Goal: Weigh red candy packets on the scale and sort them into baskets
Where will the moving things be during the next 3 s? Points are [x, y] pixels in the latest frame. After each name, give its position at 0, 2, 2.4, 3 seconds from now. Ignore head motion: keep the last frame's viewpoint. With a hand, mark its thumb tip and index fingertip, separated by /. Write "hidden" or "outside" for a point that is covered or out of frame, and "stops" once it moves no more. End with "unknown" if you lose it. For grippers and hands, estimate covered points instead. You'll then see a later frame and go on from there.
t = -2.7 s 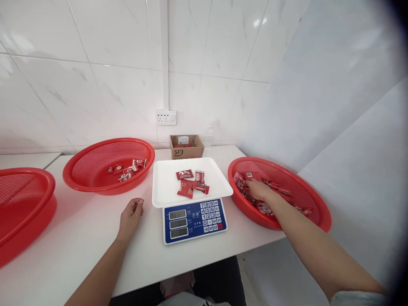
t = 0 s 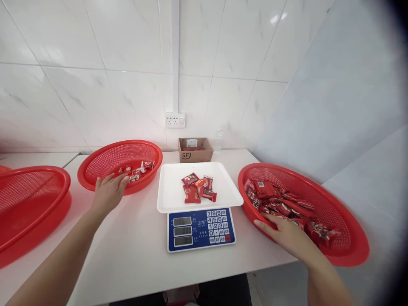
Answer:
left hand: [127, 178]/[127, 176] [122, 202]/[127, 193] [156, 180]/[157, 175] [191, 199]/[195, 203]

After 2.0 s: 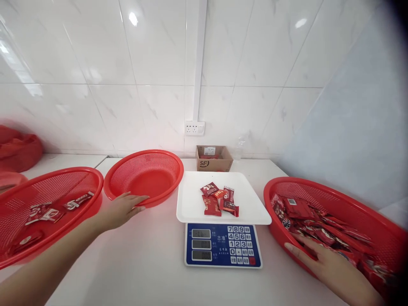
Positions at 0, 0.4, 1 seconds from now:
small round red basket: [144, 178] [143, 168] [144, 167]
left hand: [145, 205]/[148, 197] [176, 186]/[176, 181] [212, 210]/[216, 215]

